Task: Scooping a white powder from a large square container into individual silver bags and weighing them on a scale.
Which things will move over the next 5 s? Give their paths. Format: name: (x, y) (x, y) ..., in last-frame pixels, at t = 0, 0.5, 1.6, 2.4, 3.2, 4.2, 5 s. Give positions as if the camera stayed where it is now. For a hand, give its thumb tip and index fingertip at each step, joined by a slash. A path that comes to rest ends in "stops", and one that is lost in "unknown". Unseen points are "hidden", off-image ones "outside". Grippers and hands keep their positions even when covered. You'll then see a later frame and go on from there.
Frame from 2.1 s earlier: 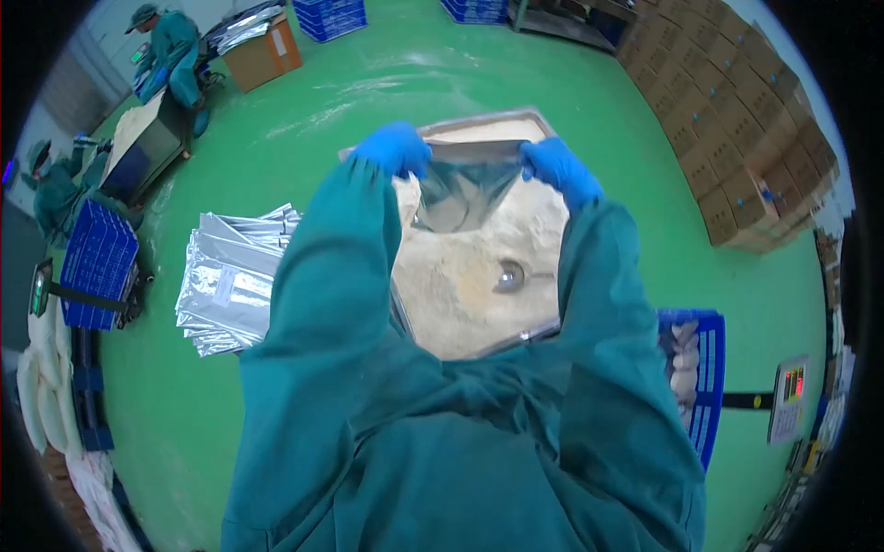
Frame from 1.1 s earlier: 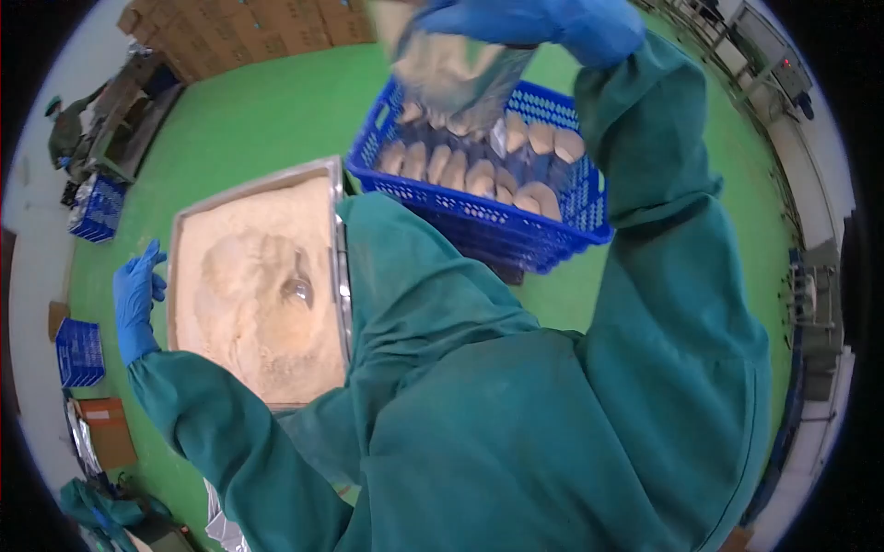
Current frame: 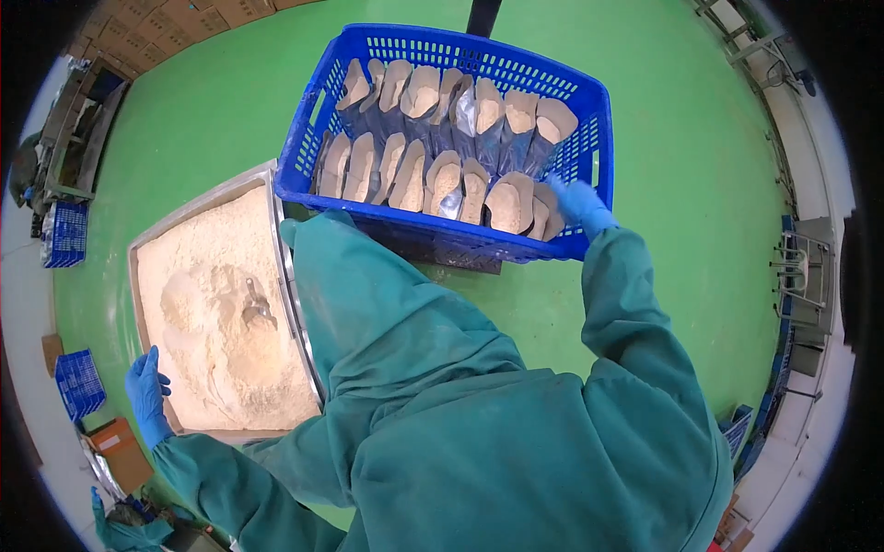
metal scoop: (257, 309) (257, 309) (247, 326) (200, 298) (592, 213) (223, 206) (204, 237)
left hand: (155, 345)/(155, 355) (193, 323)/(152, 312) (268, 515)/(264, 519) (358, 404)/(356, 418) (363, 398)/(345, 412) (267, 511)/(275, 527) outside
right hand: (546, 183)/(553, 193) (176, 234)/(150, 300) (251, 311)/(255, 301) (220, 278)/(240, 281) (623, 222)/(631, 228) (275, 183)/(289, 174) (245, 219)/(251, 203)

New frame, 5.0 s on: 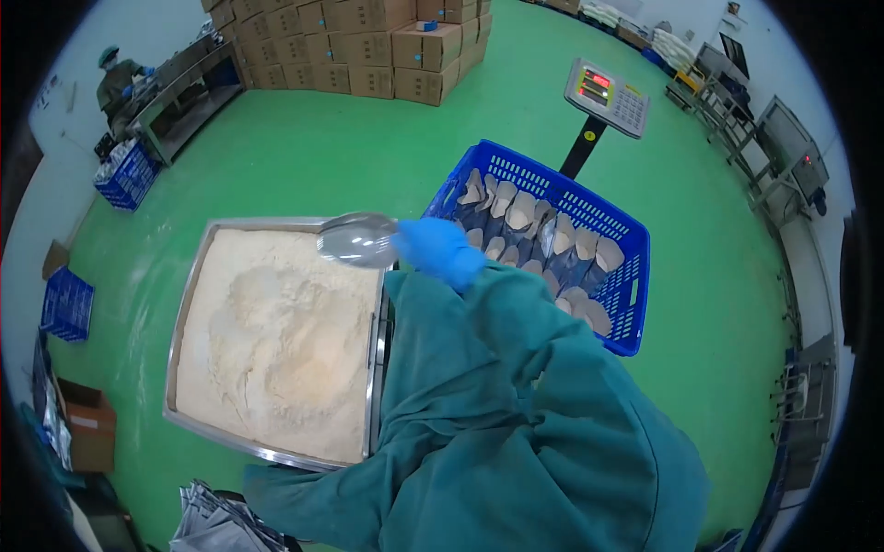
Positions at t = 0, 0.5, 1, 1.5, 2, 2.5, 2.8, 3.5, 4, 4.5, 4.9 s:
metal scoop: (358, 240) (508, 224) (381, 281) (338, 285) (284, 289) (239, 263) (294, 315) (322, 338) (237, 315) (242, 304) (223, 296)
silver foil bag: hidden (149, 457) (179, 412) (191, 401) (217, 374) (229, 357) (226, 368) (233, 350) (250, 376) (244, 358) (236, 348)
left hand: outside (161, 489)/(152, 484) (181, 445)/(179, 447) (182, 423)/(175, 421) (232, 347)/(228, 351) (197, 368)/(200, 367) (184, 370)/(190, 376) (195, 346)/(196, 353) (209, 361)/(213, 362) (211, 354)/(215, 358) (200, 353)/(205, 358)
right hand: (404, 243)/(406, 236) (538, 240)/(537, 230) (365, 280)/(368, 271) (334, 350)/(343, 347) (274, 287)/(288, 276) (217, 269)/(222, 252) (274, 313)/(278, 304) (312, 324)/(320, 317) (217, 313)/(228, 294) (220, 297)/(230, 282) (191, 294)/(192, 281)

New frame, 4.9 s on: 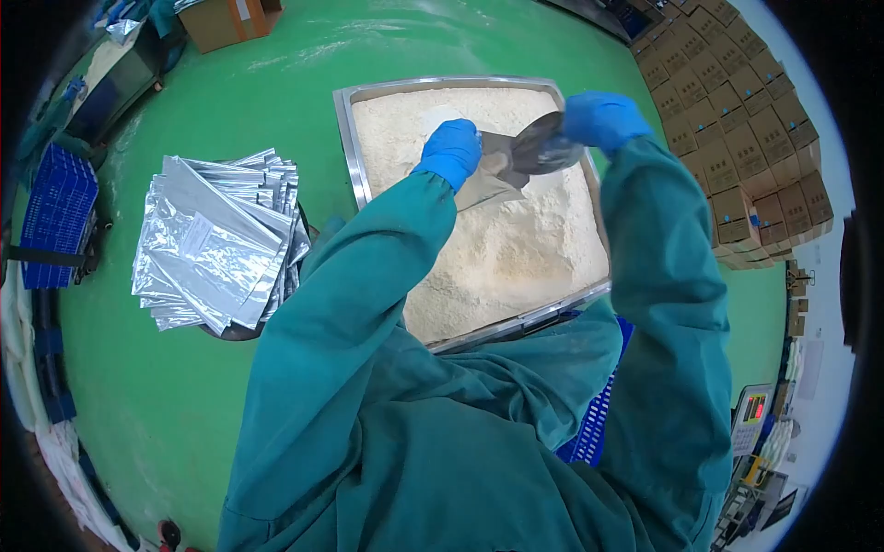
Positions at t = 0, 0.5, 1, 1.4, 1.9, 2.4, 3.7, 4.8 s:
metal scoop: (544, 145) (493, 280) (550, 169) (584, 189) (505, 238) stops
silver foil bag: (493, 171) (482, 173) (480, 178) (486, 174) (477, 179) (553, 187) (703, 385) (639, 339)
left hand: (479, 133)/(469, 137) (471, 136)/(456, 134) (478, 138)/(464, 142) (474, 134)/(462, 139) (444, 172)/(426, 174) (525, 122)/(503, 115) (615, 207)/(589, 192) (508, 196)/(485, 188)
right hand: (575, 128)/(580, 123) (512, 275)/(519, 276) (593, 175)/(600, 182) (611, 189)/(622, 189) (530, 160)/(530, 176) (601, 197)/(608, 174) (719, 382)/(721, 389) (637, 348)/(637, 351)

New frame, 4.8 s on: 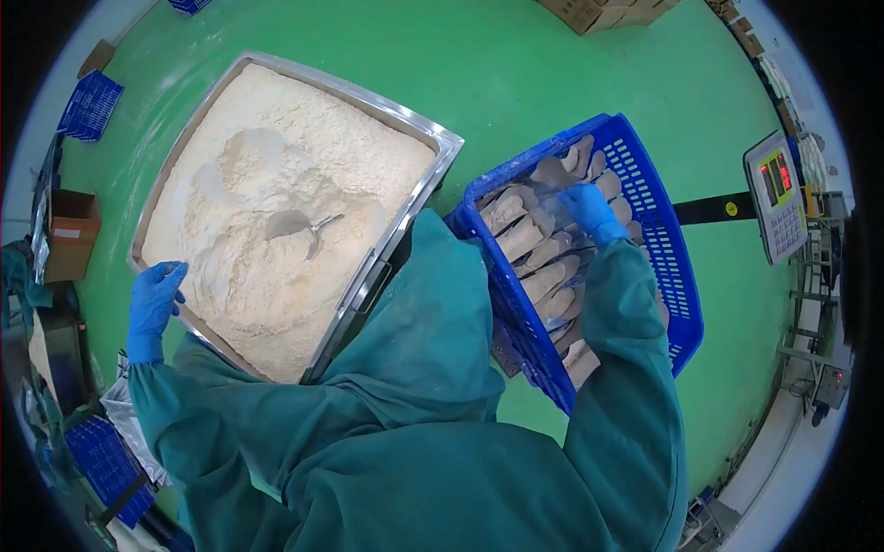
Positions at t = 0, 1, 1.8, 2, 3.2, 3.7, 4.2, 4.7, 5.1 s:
metal scoop: (293, 228) (293, 228) (300, 228) (288, 241) (568, 194) (555, 115) (293, 198) (283, 248) (488, 134)
silver foil bag: (130, 425) (130, 425) (130, 425) (138, 432) (81, 368) (126, 339) (130, 365) (121, 370) (118, 346)
left hand: (189, 263)/(186, 267) (215, 312)/(162, 286) (181, 438)/(170, 428) (174, 438)/(163, 426) (103, 415)/(98, 413) (111, 379)/(106, 372) (127, 395)/(123, 386) (124, 398)/(121, 391) (115, 392)/(113, 384)
right hand: (556, 199)/(562, 200) (201, 241)/(167, 281) (313, 238)/(322, 227) (307, 237)/(321, 231) (605, 203)/(608, 204) (603, 162)/(604, 160) (319, 195)/(327, 188) (303, 241)/(316, 233) (545, 172)/(542, 182)

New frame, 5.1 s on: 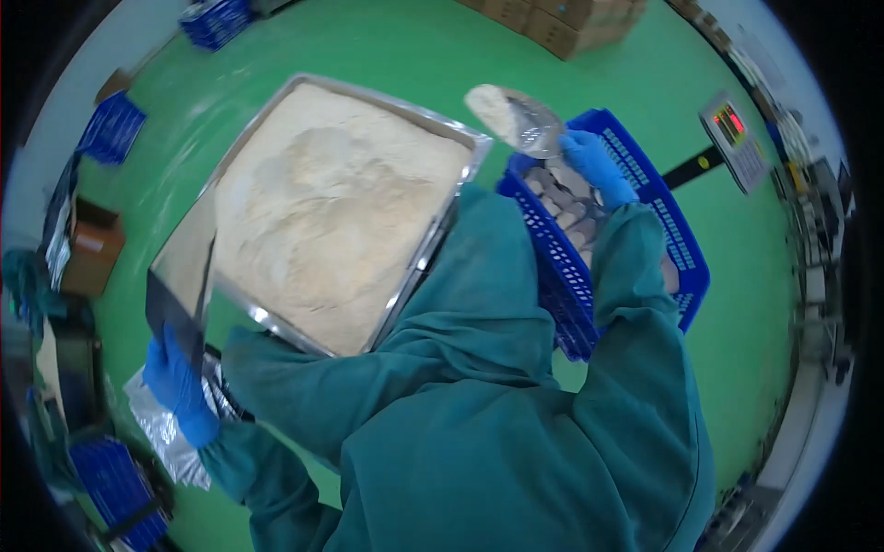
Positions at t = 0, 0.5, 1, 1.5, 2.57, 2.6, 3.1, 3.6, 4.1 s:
metal scoop: (518, 120) (578, 177) (592, 177) (409, 153) hidden hidden (346, 119) (342, 144) (338, 175)
silver foil bag: (182, 283) (188, 270) (203, 259) (212, 215) (203, 223) (204, 221) (216, 215) (228, 215) (240, 215)
left hand: (168, 330)/(164, 327) (173, 318)/(171, 316) (180, 313)/(181, 317) (190, 243)/(186, 240) (196, 240)/(198, 239) (196, 240)/(197, 239) (207, 235)/(205, 233) (215, 241)/(207, 234) (285, 199)/(277, 201)
right hand: (561, 139)/(559, 150) (611, 178)/(613, 178) (615, 196)/(616, 202) (450, 141)/(443, 121) (279, 193)/(261, 192) (281, 202)/(264, 201) (360, 103)/(359, 96) (377, 214)/(383, 213) (363, 152)/(379, 152)

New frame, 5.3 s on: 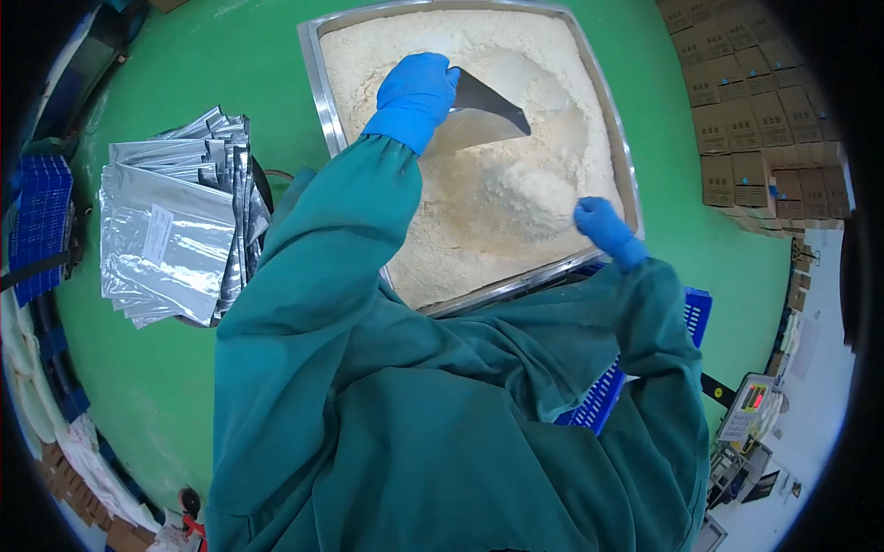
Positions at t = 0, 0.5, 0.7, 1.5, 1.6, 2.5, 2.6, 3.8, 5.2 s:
metal scoop: (528, 203) (524, 113) (593, 149) (562, 122) (523, 104) (510, 177) stops
silver foil bag: (479, 116) (489, 122) (483, 119) (480, 118) (477, 135) (480, 112) (501, 115) (655, 373) (625, 359)
left hand: (456, 70)/(443, 76) (469, 92)/(458, 101) (463, 92)/(450, 101) (462, 86)/(452, 93) (464, 89)/(455, 95) (422, 93)/(401, 95) (446, 54)/(419, 61) (583, 152)/(551, 144) (488, 164)/(457, 162)
right hand: (574, 209)/(577, 218) (571, 108)/(584, 110) (637, 153)/(643, 154) (621, 142)/(625, 152) (579, 113)/(589, 116) (568, 94)/(559, 115) (584, 103)/(580, 106) (673, 391)/(668, 389) (641, 360)/(632, 366)

